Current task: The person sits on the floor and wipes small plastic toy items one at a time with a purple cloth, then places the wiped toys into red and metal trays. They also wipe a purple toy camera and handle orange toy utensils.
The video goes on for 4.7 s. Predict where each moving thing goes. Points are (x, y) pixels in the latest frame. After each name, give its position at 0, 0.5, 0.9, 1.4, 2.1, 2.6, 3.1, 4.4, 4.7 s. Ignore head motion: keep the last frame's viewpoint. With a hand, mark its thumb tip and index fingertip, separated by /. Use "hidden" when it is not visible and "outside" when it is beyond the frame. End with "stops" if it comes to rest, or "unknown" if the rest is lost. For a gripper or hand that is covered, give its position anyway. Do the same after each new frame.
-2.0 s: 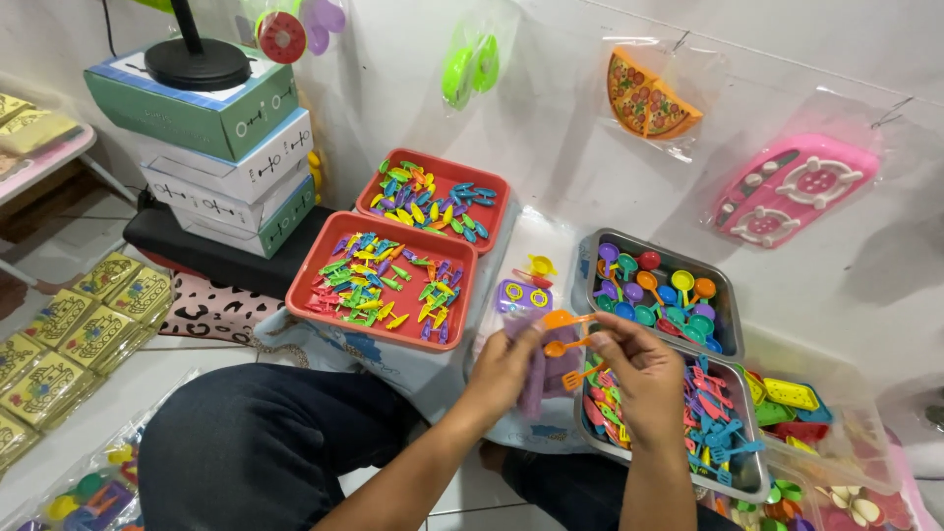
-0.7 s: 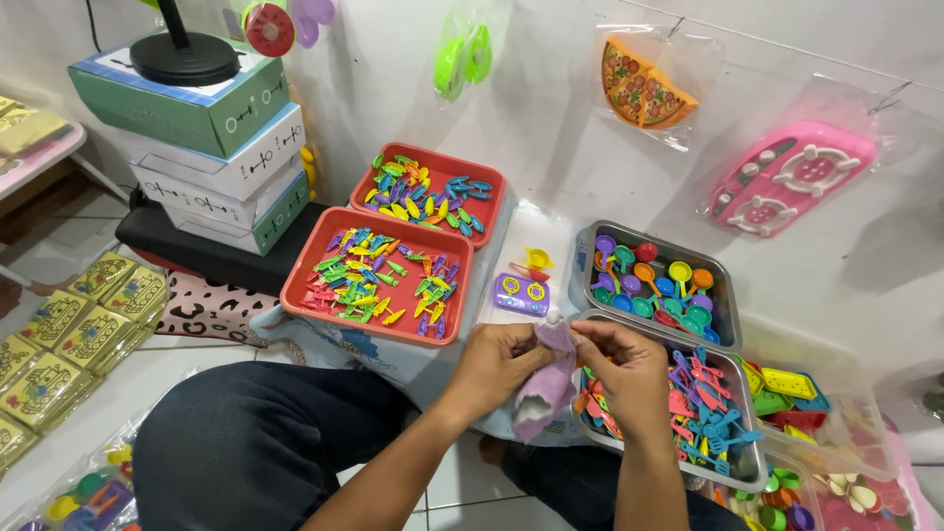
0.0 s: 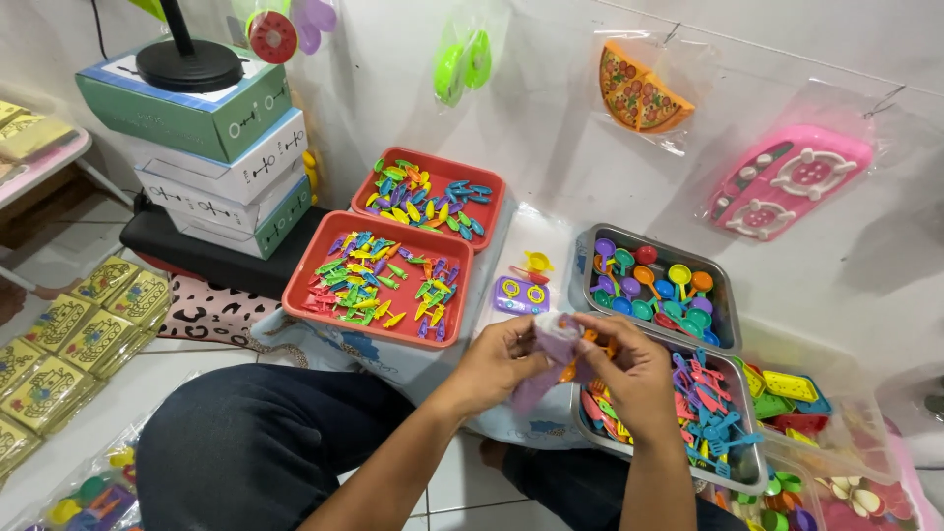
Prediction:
purple cloth: (544, 361) (542, 363) (530, 350) (530, 351) (530, 355) (531, 338) (544, 346) (517, 328) (528, 331)
orange toy utensil set: (584, 358) (575, 366) (580, 356) (572, 337) (568, 344) (575, 327) (574, 307) (577, 344) (571, 327)
left hand: (545, 369)/(561, 335) (557, 355)/(550, 349) (542, 341)/(544, 324) (540, 339)/(542, 319) (546, 348)/(546, 327) (522, 318)/(535, 308) (547, 343)/(555, 328) (516, 315)/(518, 314) (532, 312)/(542, 323)
right hand: (581, 350)/(576, 319) (581, 347)/(578, 331) (606, 337)/(608, 325) (589, 337)/(595, 316) (573, 352)/(571, 341) (602, 339)/(604, 330) (604, 329)/(602, 322) (590, 355)/(591, 337) (586, 334)/(591, 327)

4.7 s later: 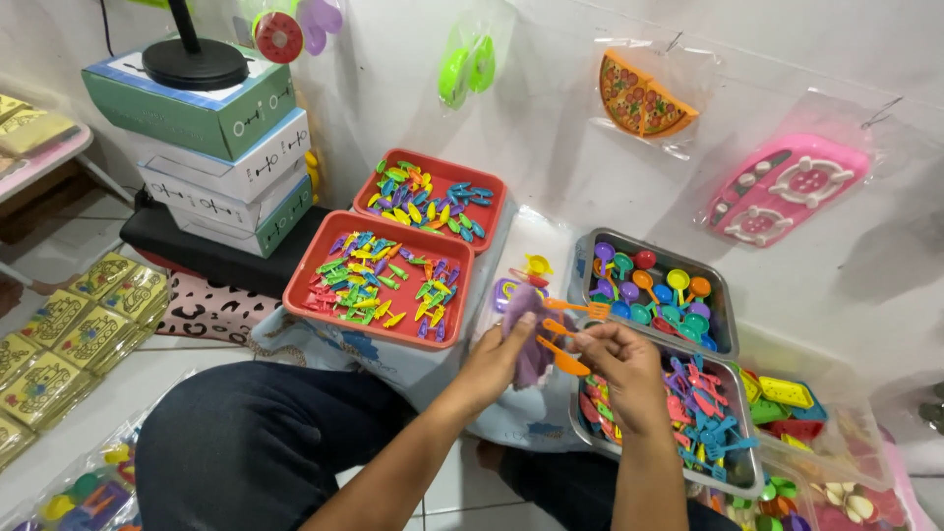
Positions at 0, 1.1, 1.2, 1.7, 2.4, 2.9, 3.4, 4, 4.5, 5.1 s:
purple cloth: (527, 335) (493, 313) (497, 319) (548, 337) (584, 323) (609, 330) (593, 332) (559, 323) (537, 340) (547, 341)
orange toy utensil set: (569, 332) (556, 335) (552, 312) (542, 305) (525, 294) stops
left hand: (530, 316)/(541, 328) (453, 265)/(485, 270) (496, 295)/(488, 286) (495, 378)/(471, 324) (430, 507)/(386, 484) (448, 188)/(454, 187) (465, 207)/(457, 192) (536, 334)/(534, 323) (497, 343)/(527, 292) (533, 352)/(534, 293)
right hand: (584, 338)/(589, 331) (570, 332)/(570, 325) (566, 316)/(574, 305) (560, 347)/(558, 335) (584, 325)/(593, 323) (616, 337)/(627, 314) (598, 339)/(600, 319) (546, 332)/(548, 320) (550, 364)/(554, 330) (557, 354)/(555, 328)

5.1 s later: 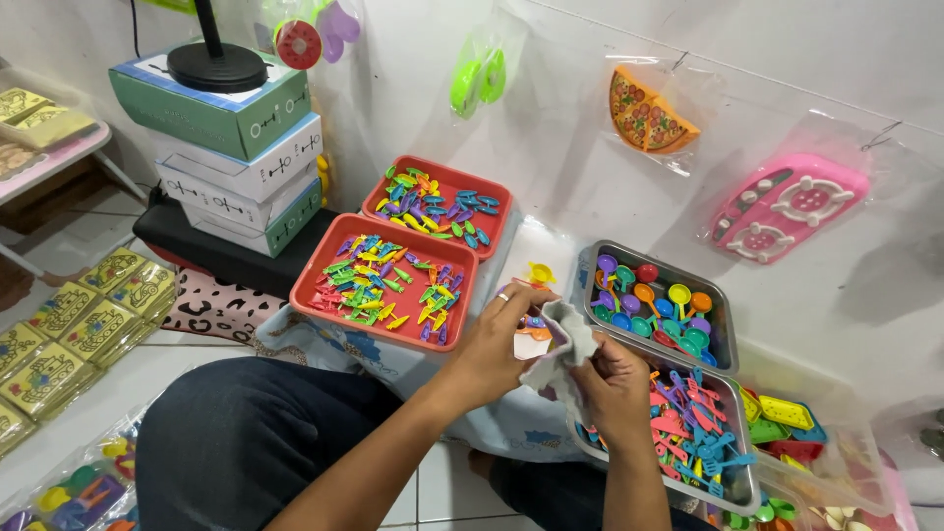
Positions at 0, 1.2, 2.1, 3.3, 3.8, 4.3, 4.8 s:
purple cloth: (561, 348) (567, 352) (572, 347) (579, 338) (585, 345) (563, 362) (560, 362)
small yellow plastic toy: hidden hidden (537, 347) (537, 342) (544, 325) (550, 320) (559, 319)
left hand: (548, 358)/(552, 299) (556, 381)/(567, 323) (546, 368)/(556, 333) (549, 360)/(559, 336) (544, 325)/(538, 307) (546, 330)/(535, 317) (546, 348)/(543, 321)
right hand: (570, 361)/(569, 335) (567, 354)/(571, 325) (580, 350)/(577, 346) (596, 341)/(586, 330) (603, 341)/(598, 323) (579, 344)/(573, 326) (569, 351)/(568, 332)

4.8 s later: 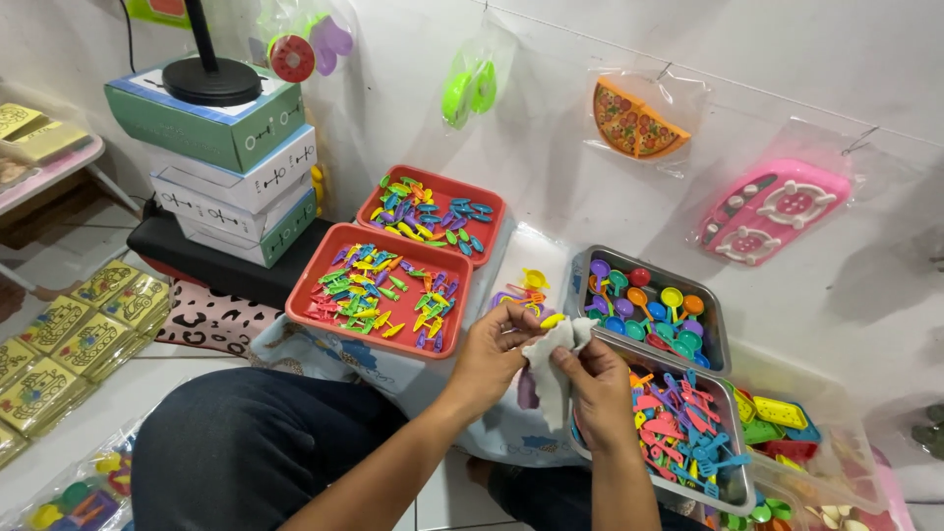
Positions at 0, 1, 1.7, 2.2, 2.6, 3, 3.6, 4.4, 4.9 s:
purple cloth: (550, 366) (573, 362) (568, 362) (568, 361) (568, 367) (567, 362) (635, 339) (555, 347) (550, 385)
small yellow plastic toy: (549, 323) hidden (549, 330) (546, 329) (550, 338) (543, 333) (526, 298) hidden hidden
left hand: (536, 352)/(533, 326) (532, 370)/(565, 338) (535, 326)/(554, 333) (541, 346)/(551, 333) (549, 352)/(553, 346) (539, 349)/(544, 340) (524, 300)/(519, 294) (561, 324)/(554, 291) (550, 356)/(554, 335)
right hand: (559, 355)/(557, 336) (575, 344)/(565, 339) (558, 356)/(560, 338) (567, 348)/(559, 341) (582, 340)/(566, 349) (553, 367)/(558, 341) (658, 322)/(646, 317) (593, 338)/(598, 334) (571, 385)/(568, 371)

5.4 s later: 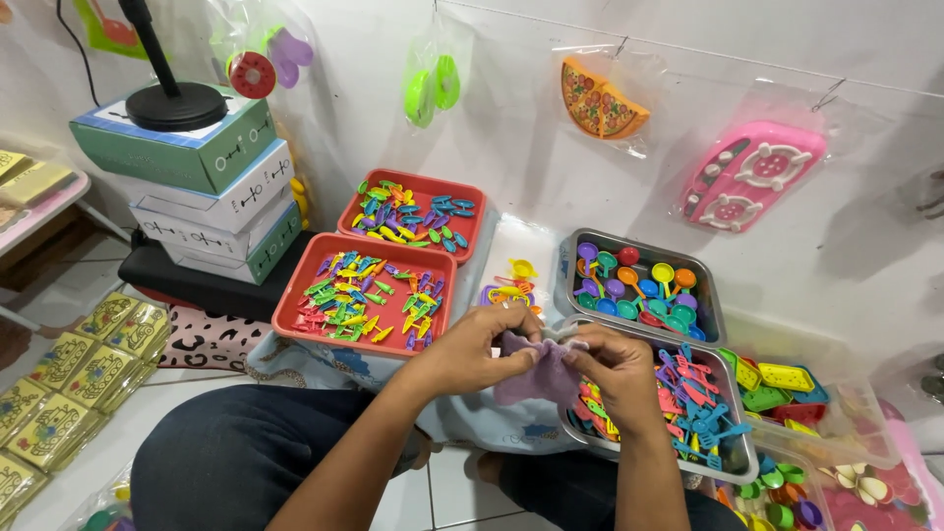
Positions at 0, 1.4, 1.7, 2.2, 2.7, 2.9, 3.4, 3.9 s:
purple cloth: (538, 370) (561, 386) (599, 353) (581, 358) (534, 337) (525, 341) (522, 357) (517, 357)
left hand: (533, 357)/(534, 348) (512, 371)/(510, 361) (412, 301)/(399, 286) (417, 300)/(410, 292) (528, 348)/(520, 336) (526, 347)/(512, 332) (518, 339)/(504, 306) (517, 335)/(502, 297)
right hand: (568, 359)/(567, 350) (590, 379)/(578, 364) (618, 352)/(609, 338) (598, 358)/(591, 341) (528, 363)/(542, 335) (537, 354)/(525, 334) (527, 351)/(527, 342) (526, 350)/(520, 339)

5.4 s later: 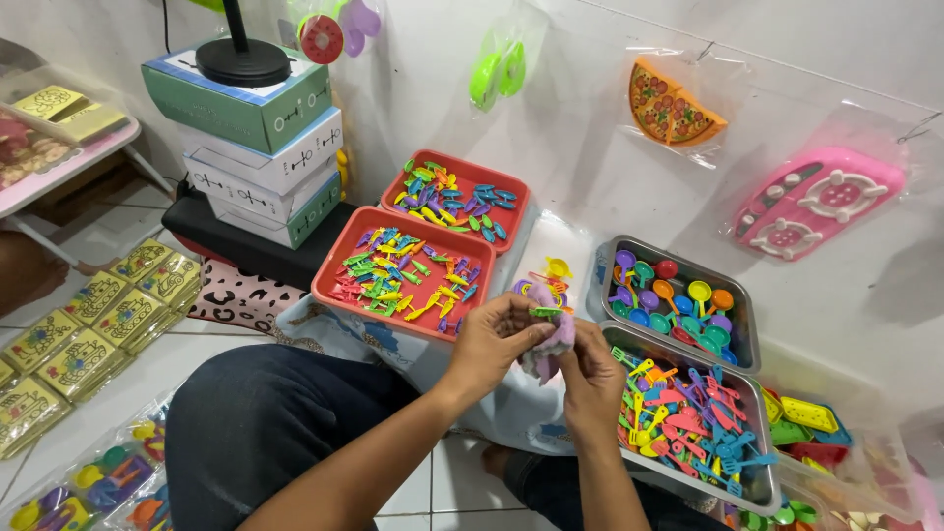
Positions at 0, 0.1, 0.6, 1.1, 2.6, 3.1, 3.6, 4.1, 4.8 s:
purple cloth: (547, 336) (552, 334) (551, 356) (560, 349) (621, 359) (614, 242) (587, 244) stops
small yellow plastic toy: (537, 301) (537, 301) (537, 301) (537, 301) (537, 301) (537, 301) (519, 300) (494, 293) (494, 293)
left hand: (546, 332)/(543, 315) (551, 335)/(540, 310) (549, 339)/(545, 306) (554, 346)/(564, 315) (581, 337)/(575, 282) (523, 350)/(527, 349) (519, 365)/(519, 360) (519, 362)/(521, 358) (505, 364)/(523, 287)
right hand: (556, 344)/(554, 321) (558, 349)/(556, 320) (555, 350)/(556, 346) (568, 345)/(565, 321) (623, 343)/(631, 352) (643, 237)/(711, 232) (534, 323)/(526, 308) (548, 349)/(545, 330) (557, 320)/(556, 311)

